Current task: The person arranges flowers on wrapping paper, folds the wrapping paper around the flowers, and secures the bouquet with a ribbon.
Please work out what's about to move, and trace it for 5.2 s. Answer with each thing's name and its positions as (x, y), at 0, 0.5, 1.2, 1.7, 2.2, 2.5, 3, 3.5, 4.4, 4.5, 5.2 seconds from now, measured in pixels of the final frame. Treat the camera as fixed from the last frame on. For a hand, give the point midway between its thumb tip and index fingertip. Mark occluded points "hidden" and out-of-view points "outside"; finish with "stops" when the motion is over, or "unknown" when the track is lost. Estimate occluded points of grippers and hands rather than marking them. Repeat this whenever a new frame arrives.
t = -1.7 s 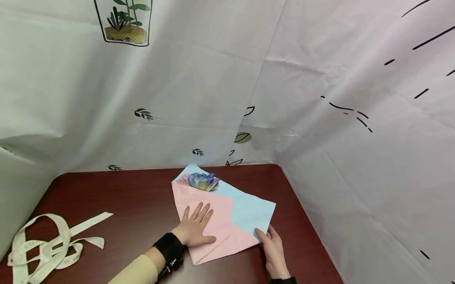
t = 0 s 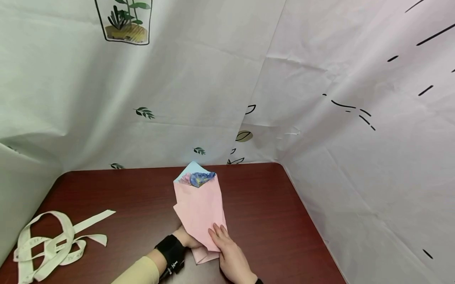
flower bouquet in pink and blue wrapping paper: (200, 209) (200, 210) (198, 212) (198, 212) (193, 212) (192, 213) (192, 212) (191, 213) (195, 213) (198, 213) (200, 212)
right hand: (215, 243) (205, 248) (209, 253) (209, 248) (211, 246) (210, 246) (210, 246) (210, 238) (213, 210) (216, 211) (218, 202)

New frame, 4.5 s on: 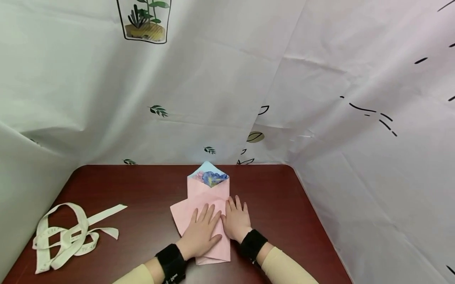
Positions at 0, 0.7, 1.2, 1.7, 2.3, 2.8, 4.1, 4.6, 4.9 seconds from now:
left hand: (220, 228) (221, 236) (221, 236) (230, 264) (231, 264) (231, 264) (222, 242) (203, 218) unknown
right hand: (224, 210) (226, 202) (228, 191) (229, 191) (227, 209) (230, 187) (219, 218) (227, 215) (223, 227)

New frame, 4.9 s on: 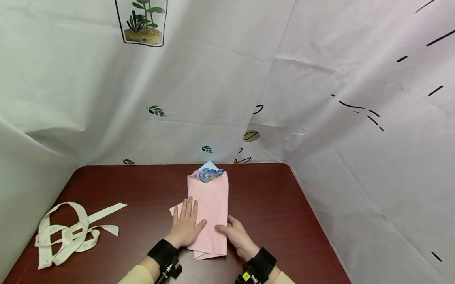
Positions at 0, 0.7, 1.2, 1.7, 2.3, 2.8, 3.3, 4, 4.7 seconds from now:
flower bouquet in pink and blue wrapping paper: (208, 209) (213, 208) (214, 209) (216, 210) (219, 204) (226, 203) (265, 200) (287, 205) (288, 205)
right hand: (220, 222) (215, 226) (213, 227) (215, 228) (219, 222) (231, 220) (277, 220) (309, 221) (312, 216)

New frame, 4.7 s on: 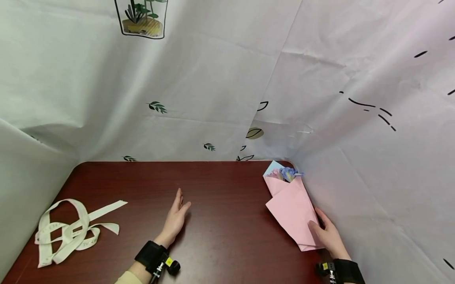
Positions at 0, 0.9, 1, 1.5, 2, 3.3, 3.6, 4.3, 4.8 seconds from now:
cream ribbon: (71, 232) (71, 232) (71, 232) (77, 233) (114, 225) (171, 194) (165, 201) (171, 218) (170, 220)
left hand: (183, 197) (84, 208) (81, 214) (78, 216) (179, 186) (58, 195) (50, 198) (90, 219) (88, 224)
right hand: (317, 216) (302, 198) (297, 197) (288, 198) (192, 199) (285, 193) (286, 196) (268, 222) (265, 220)

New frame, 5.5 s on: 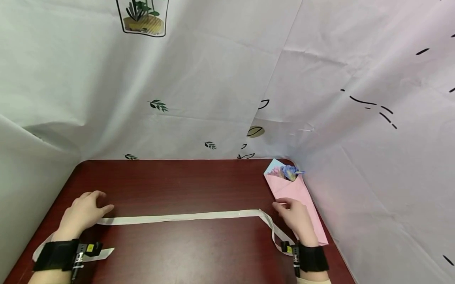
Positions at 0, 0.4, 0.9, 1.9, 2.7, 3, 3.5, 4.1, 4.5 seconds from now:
flower bouquet in pink and blue wrapping paper: (293, 202) (293, 202) (293, 204) (300, 202) (246, 181) (241, 181) stops
left hand: (104, 204) (111, 204) (115, 203) (128, 198) (241, 198) (236, 184) (217, 174) (212, 182) (220, 200)
right hand: (278, 204) (323, 215) (315, 225) (310, 222) (237, 208) (230, 208) (226, 209) (228, 207) (229, 205)

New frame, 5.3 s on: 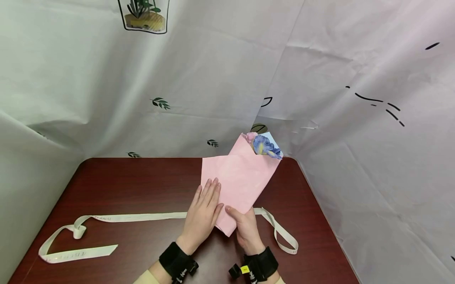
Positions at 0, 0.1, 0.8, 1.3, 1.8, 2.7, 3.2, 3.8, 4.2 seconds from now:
flower bouquet in pink and blue wrapping paper: (242, 181) (242, 180) (242, 179) (242, 180) (245, 179) (234, 183) (220, 191) (213, 199) (206, 203)
left hand: (219, 195) (219, 195) (215, 199) (207, 198) (210, 204) (210, 206) (198, 189) (196, 198) (189, 201)
right hand: (230, 202) (230, 202) (230, 203) (231, 202) (233, 201) (226, 208) (216, 217) (212, 223) (213, 216)

